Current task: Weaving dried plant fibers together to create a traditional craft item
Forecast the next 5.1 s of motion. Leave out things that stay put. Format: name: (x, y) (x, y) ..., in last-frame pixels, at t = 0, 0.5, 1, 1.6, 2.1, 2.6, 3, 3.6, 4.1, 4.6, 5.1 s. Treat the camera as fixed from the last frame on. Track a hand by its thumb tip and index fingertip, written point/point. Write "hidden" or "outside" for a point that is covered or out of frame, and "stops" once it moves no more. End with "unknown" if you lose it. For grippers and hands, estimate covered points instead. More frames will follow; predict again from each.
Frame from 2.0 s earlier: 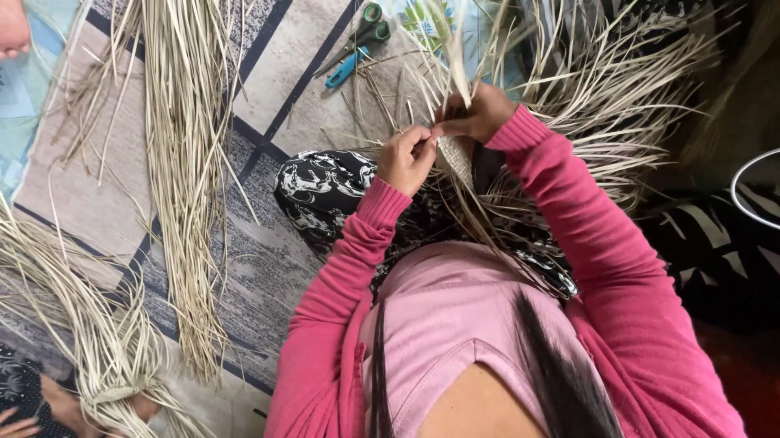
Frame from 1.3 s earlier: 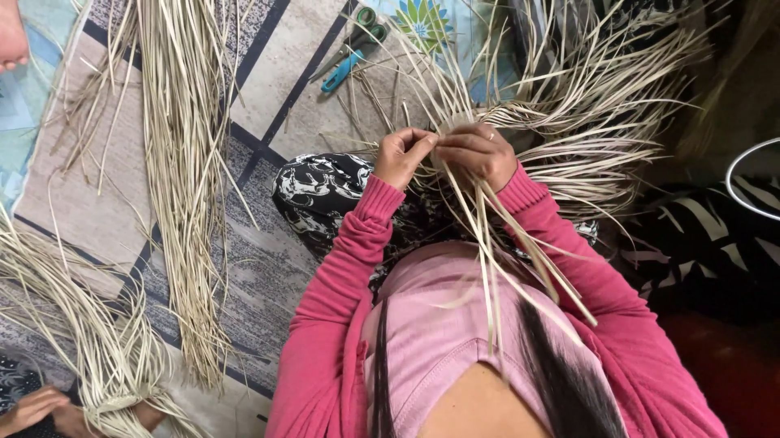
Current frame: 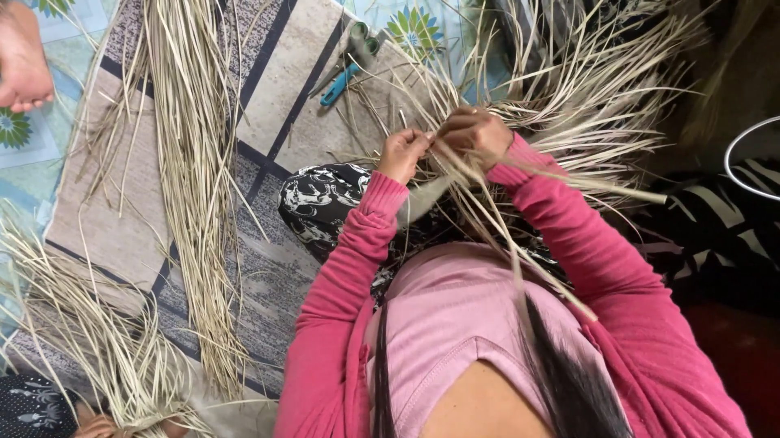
left hand: (426, 135)/(426, 143) (436, 139)/(435, 144) (437, 138)/(434, 143) (440, 131)/(438, 141) (438, 137)/(435, 141) (439, 131)/(436, 133) (436, 123)/(437, 134) (442, 126)/(437, 139) (436, 134)/(437, 134) (444, 136)/(441, 137) (442, 133)/(440, 134)
right hand: (438, 152)/(446, 150) (430, 113)/(431, 109) (441, 131)/(444, 125) (444, 140)/(444, 135) (438, 120)/(443, 115) (446, 119)/(446, 117) (440, 142)/(447, 131) (440, 144)/(442, 137) (444, 129)/(445, 125) (440, 128)/(451, 125) (446, 126)/(452, 121)

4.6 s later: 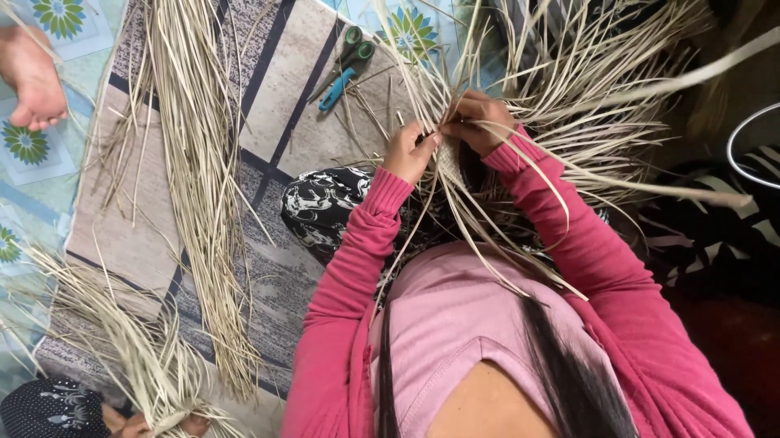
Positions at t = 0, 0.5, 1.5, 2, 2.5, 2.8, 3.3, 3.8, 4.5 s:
right hand: (438, 127)/(449, 123) (443, 125)/(450, 120) (452, 157)/(447, 150) (449, 90)/(445, 89) (456, 124)/(454, 115) (455, 135)/(455, 132) (459, 109)/(458, 104) (457, 128)/(462, 123) (458, 99)/(459, 98)

